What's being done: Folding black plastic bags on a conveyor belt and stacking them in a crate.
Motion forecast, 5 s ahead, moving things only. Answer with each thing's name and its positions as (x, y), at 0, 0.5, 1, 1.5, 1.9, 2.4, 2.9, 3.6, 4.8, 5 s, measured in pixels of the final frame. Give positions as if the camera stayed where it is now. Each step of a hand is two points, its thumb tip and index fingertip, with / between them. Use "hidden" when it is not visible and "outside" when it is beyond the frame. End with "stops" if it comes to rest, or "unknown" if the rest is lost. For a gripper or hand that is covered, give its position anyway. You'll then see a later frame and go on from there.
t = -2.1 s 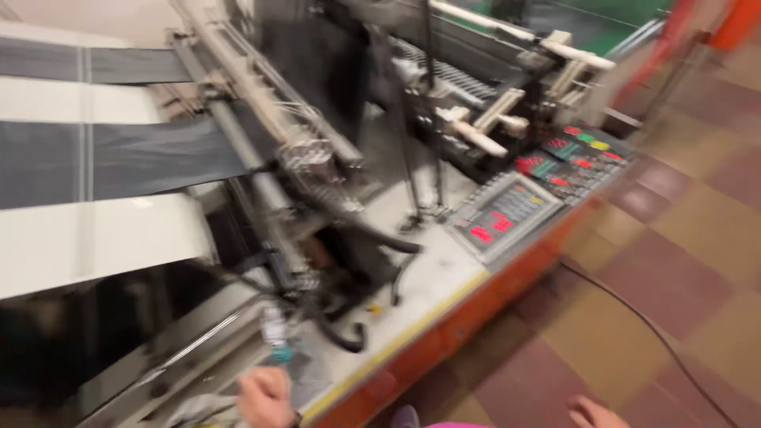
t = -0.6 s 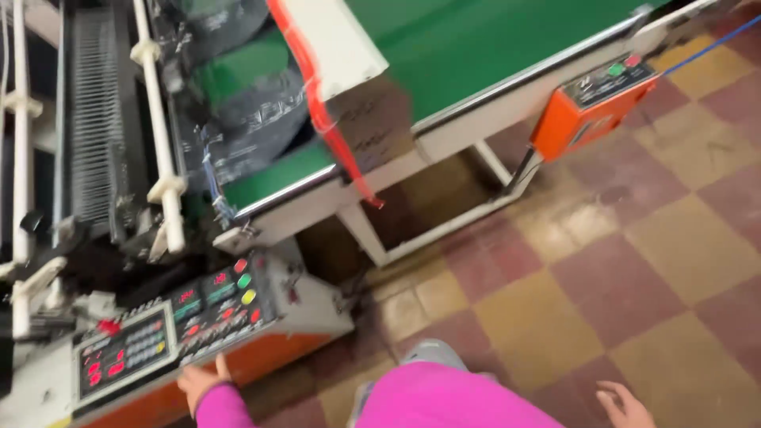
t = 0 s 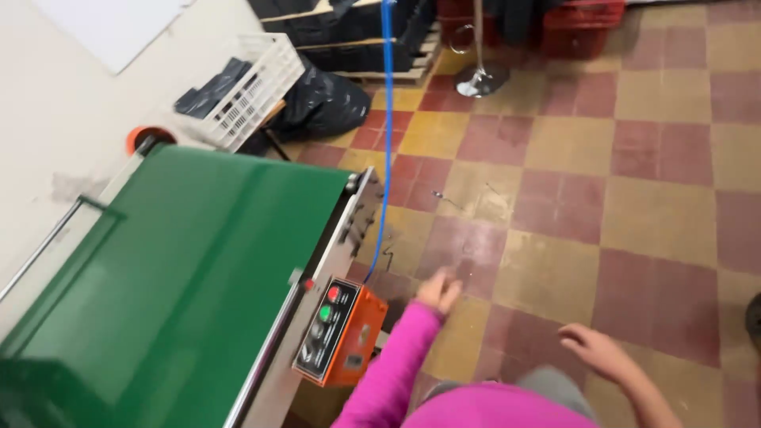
black plastic bag: hidden hidden hidden hidden hidden (78, 90) (78, 90) (78, 90) (146, 187) (140, 188)
left hand: (455, 294)/(450, 282) (432, 47)/(430, 50) (261, 84)/(263, 89) (298, 92)/(302, 102) (279, 128)/(287, 133) (266, 137)/(272, 143) (261, 143)/(252, 154) (225, 153)/(201, 157) (163, 246)/(171, 252) (163, 245)/(172, 251)
right hand: (560, 346)/(558, 336) (464, 113)/(456, 119) (373, 76)/(373, 84) (315, 93)/(318, 94) (260, 140)/(265, 142) (228, 166)/(231, 171) (217, 165)/(221, 169) (203, 150)/(212, 158) (154, 215)/(152, 213) (155, 215)/(151, 212)

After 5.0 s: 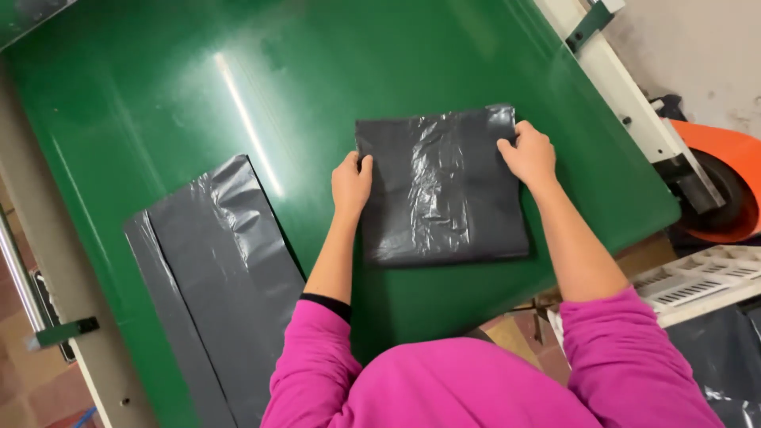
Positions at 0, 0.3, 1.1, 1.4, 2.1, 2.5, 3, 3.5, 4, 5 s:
black plastic bag: (441, 187) (441, 179) (430, 256) (427, 277) (424, 267) (424, 288) (424, 271) (431, 276) (448, 254) (452, 236)
black plastic bag: (220, 291) (220, 291) (220, 291) (220, 291) (220, 291) (220, 291) (220, 291) (220, 291) (220, 291) (213, 365)
left hand: (369, 157)/(360, 163) (398, 167)/(382, 148) (358, 213)/(375, 207) (418, 230)/(407, 201) (387, 279)/(375, 235) (412, 317)/(414, 304) (394, 338)/(379, 320) (408, 287)/(411, 294) (414, 251)/(398, 249) outside
right hand: (499, 146)/(515, 139) (484, 129)/(491, 100) (501, 274)/(493, 269) (445, 274)/(449, 242) (468, 224)/(494, 191) (415, 315)/(406, 291) (407, 317)/(397, 285) (433, 324)/(417, 309) (477, 261)/(471, 252) (345, 403)/(354, 386)

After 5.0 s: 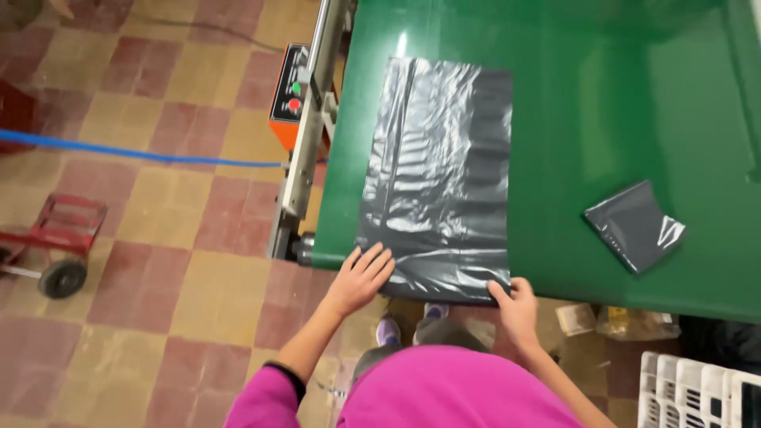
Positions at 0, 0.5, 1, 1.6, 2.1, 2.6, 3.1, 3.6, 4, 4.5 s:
black plastic bag: (634, 226) (634, 226) (634, 226) (634, 226) (634, 226) (634, 226) (634, 226) (640, 230) outside outside
black plastic bag: (440, 181) (449, 157) (441, 152) (440, 170) (451, 182) (468, 186) (619, 209) (630, 226) outside outside
left hand: (379, 279)/(391, 264) (396, 172)/(400, 160) (405, 90)/(393, 78) (358, 136)/(382, 142) (404, 212)/(400, 211) (457, 160)/(441, 157) (614, 179)/(601, 174) (649, 208)/(636, 193) outside outside
right hand: (495, 285)/(501, 282) (559, 180)/(541, 174) (483, 96)/(497, 63) (494, 181)/(491, 171) (425, 222)/(422, 194) (484, 199)/(479, 198) (653, 216)/(688, 221) (675, 232)/(733, 227) outside outside

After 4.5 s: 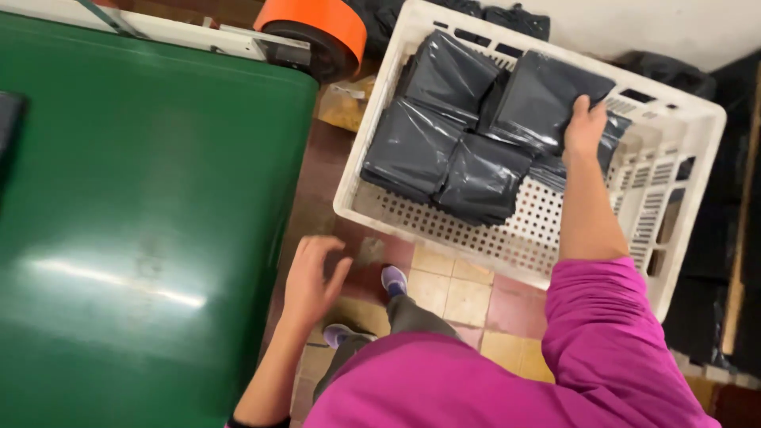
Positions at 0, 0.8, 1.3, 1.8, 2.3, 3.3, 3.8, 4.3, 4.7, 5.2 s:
black plastic bag: (8, 125) (154, 238) (151, 319) (145, 265) (123, 270) (132, 303) (140, 297) (172, 290) (177, 284) (193, 262)
left hand: (347, 261)/(338, 246) (258, 301)/(248, 291) (176, 379)/(160, 366) (81, 299)/(90, 308) (91, 306)/(98, 312) (90, 355)/(133, 302) (139, 325)/(96, 333) (201, 318)/(136, 315) (216, 342)/(213, 339) (155, 291)/(157, 295)
right hand: (581, 96)/(585, 88) (313, 273)/(304, 271) (269, 236)/(254, 229) (193, 193)/(195, 189) (195, 198)/(204, 182) (154, 239)/(137, 244) (207, 267)/(191, 257) (187, 261)/(159, 215) (226, 343)/(186, 330) (221, 248)/(213, 249)

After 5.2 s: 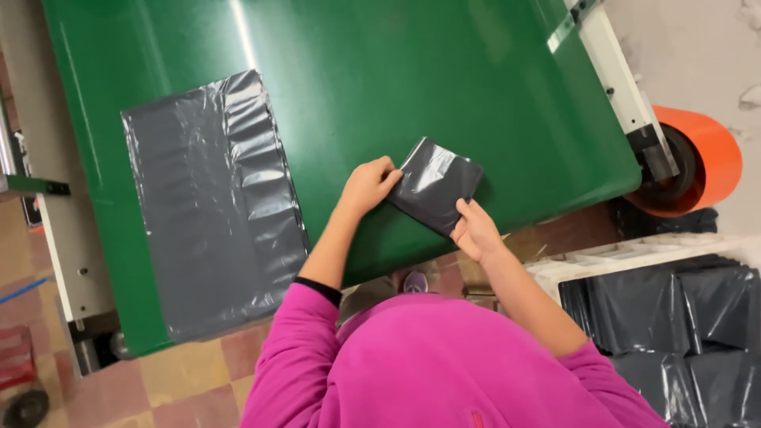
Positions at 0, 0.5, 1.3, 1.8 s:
black plastic bag: (216, 204) (216, 204) (232, 202) (257, 156)
left hand: (399, 173)/(391, 173) (282, 262)/(278, 264) (103, 310)/(106, 314) (129, 158)/(125, 150)
right hand: (457, 199)/(446, 191) (391, 270)/(388, 261) (294, 240)/(289, 244) (243, 88)/(247, 85)

